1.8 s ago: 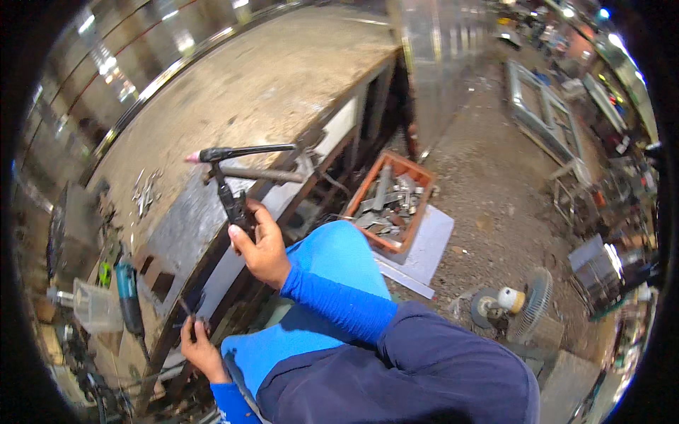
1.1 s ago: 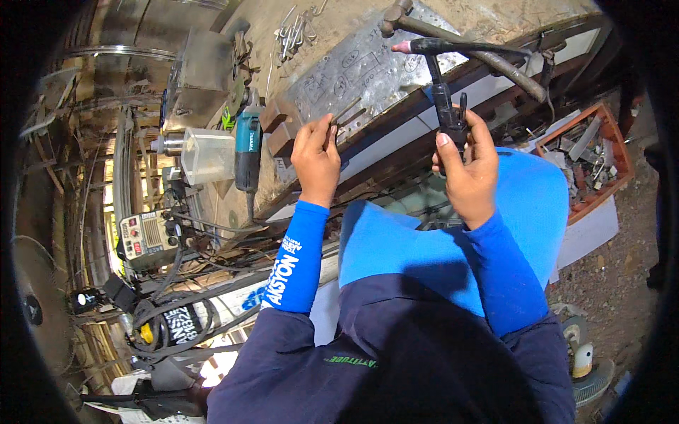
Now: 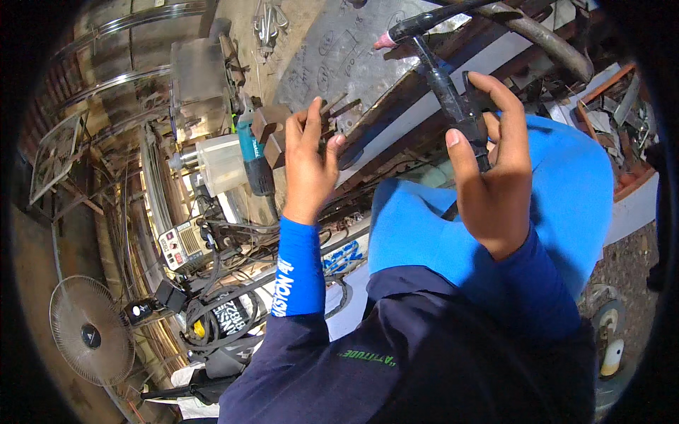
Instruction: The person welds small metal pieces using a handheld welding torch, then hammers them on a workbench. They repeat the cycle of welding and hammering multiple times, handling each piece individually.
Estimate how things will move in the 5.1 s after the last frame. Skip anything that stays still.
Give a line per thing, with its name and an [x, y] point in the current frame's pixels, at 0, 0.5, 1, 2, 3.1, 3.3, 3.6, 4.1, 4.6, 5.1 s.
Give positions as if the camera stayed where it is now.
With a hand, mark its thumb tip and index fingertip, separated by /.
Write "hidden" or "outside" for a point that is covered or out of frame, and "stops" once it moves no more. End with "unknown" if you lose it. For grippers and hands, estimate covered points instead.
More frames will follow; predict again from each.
black welding torch with pink nozzle: [440, 83] [444, 93] [474, 131] [438, 127] stops
left hand: [336, 137]/[318, 98] [322, 132]/[331, 105] [323, 135]/[338, 110] stops
right hand: [460, 135]/[475, 79] [459, 143]/[478, 89] [473, 184]/[498, 135] [464, 166]/[465, 112] [465, 171]/[464, 113] stops

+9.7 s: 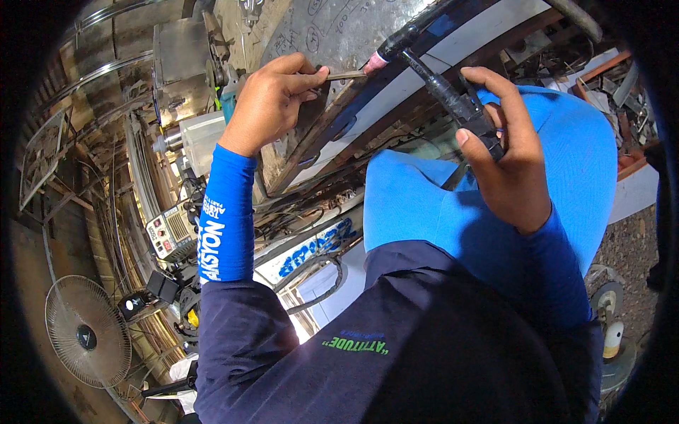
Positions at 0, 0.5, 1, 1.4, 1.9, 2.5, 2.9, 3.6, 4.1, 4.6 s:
left hand: [302, 92]/[327, 70] [303, 93]/[322, 69] [304, 91]/[324, 72] [303, 87]/[319, 72] [305, 88]/[319, 71] [301, 84]/[318, 70] [300, 83]/[319, 71] [303, 80]/[310, 73] [303, 83]/[318, 71] [302, 78]/[319, 59]
right hand: [470, 134]/[469, 75] [469, 133]/[465, 78] [470, 130]/[474, 71] [467, 135]/[468, 75] [469, 137]/[466, 83] [470, 138]/[467, 86] [472, 140]/[469, 87] [466, 140]/[467, 86] [470, 138]/[473, 86] [475, 134]/[482, 80]

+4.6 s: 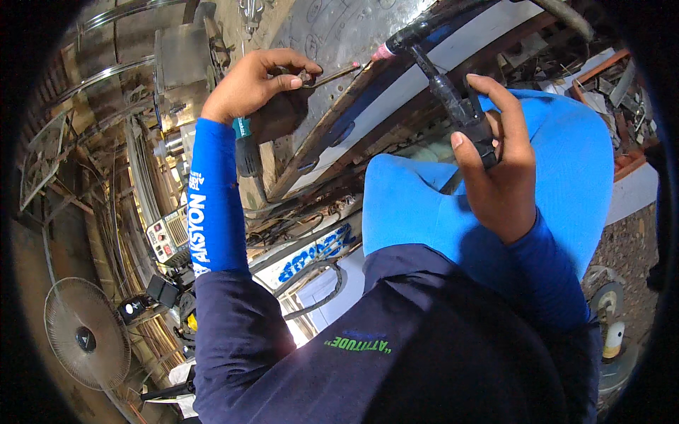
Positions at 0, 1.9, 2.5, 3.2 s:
black welding torch with pink nozzle: [440, 85] hidden [432, 101] [430, 101]
left hand: [300, 85]/[316, 67] [309, 88]/[310, 78] [311, 87]/[322, 79] [312, 85]/[322, 79]
right hand: [466, 136]/[471, 83] [455, 158]/[460, 103] [452, 150]/[467, 96] [452, 151]/[464, 96]

